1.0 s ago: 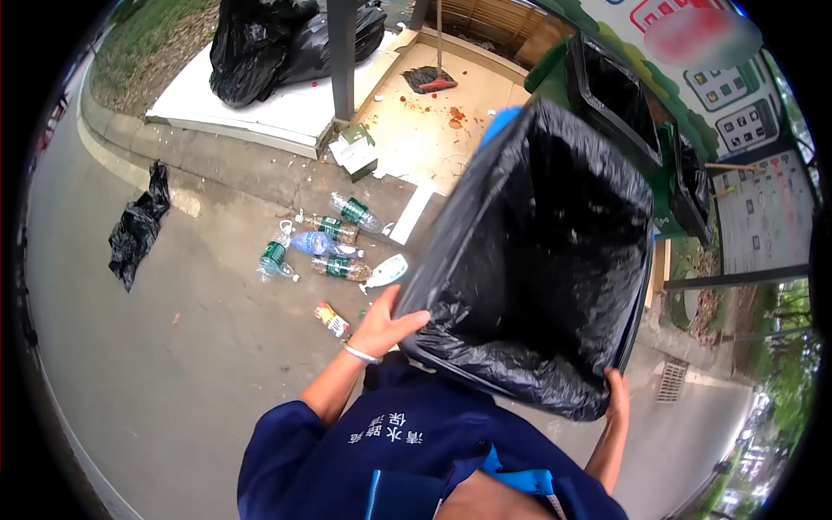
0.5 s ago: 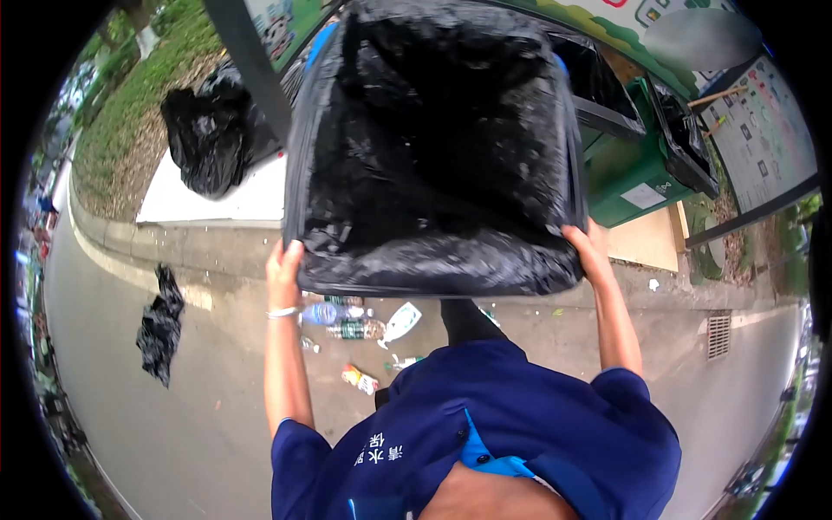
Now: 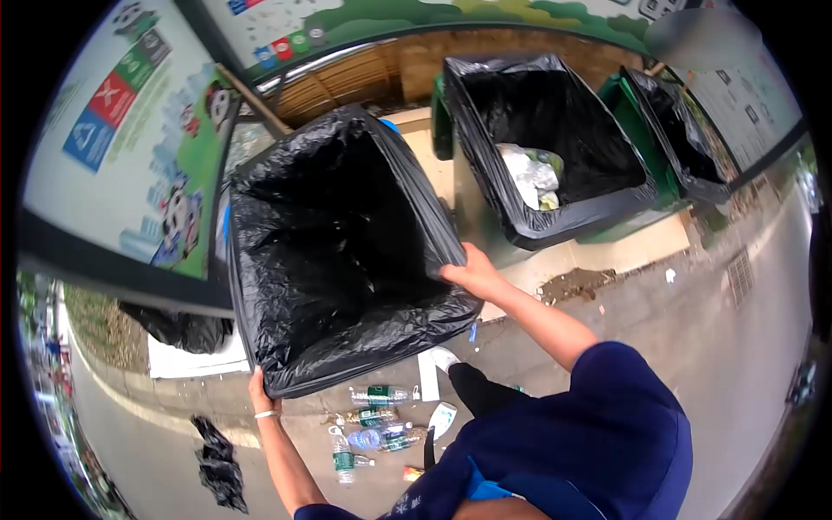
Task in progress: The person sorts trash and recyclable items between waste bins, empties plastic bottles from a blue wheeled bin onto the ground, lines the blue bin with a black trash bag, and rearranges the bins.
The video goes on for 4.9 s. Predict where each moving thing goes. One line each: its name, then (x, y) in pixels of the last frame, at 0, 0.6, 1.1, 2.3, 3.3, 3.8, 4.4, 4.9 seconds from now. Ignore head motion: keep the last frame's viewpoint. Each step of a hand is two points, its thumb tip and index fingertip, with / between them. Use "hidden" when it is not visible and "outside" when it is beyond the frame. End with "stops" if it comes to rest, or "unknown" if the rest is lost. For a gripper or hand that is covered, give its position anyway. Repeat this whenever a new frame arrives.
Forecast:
blue wheeled bin with black liner: (345, 253) (332, 217) stops
green lined bin holding trash: (543, 153) (547, 155) (546, 205) (550, 173) (491, 192) (574, 144) stops
empty green bin with black liner: (663, 143) (663, 143) (663, 143) (663, 143) (669, 149) (660, 161) (652, 155) (668, 147)
left hand: (257, 369)/(266, 362) (289, 396)/(298, 391) outside (555, 233)/(514, 234) (468, 290)/(448, 297) (669, 215)/(657, 224) (677, 202)/(660, 214) (702, 249)/(689, 269)
right hand: (447, 272)/(452, 254) (555, 235)/(536, 229) (578, 240)/(560, 238) (660, 175)/(658, 170) (691, 190)/(683, 191) (708, 228)/(698, 225) (731, 203)/(729, 204) (731, 258)/(731, 262)

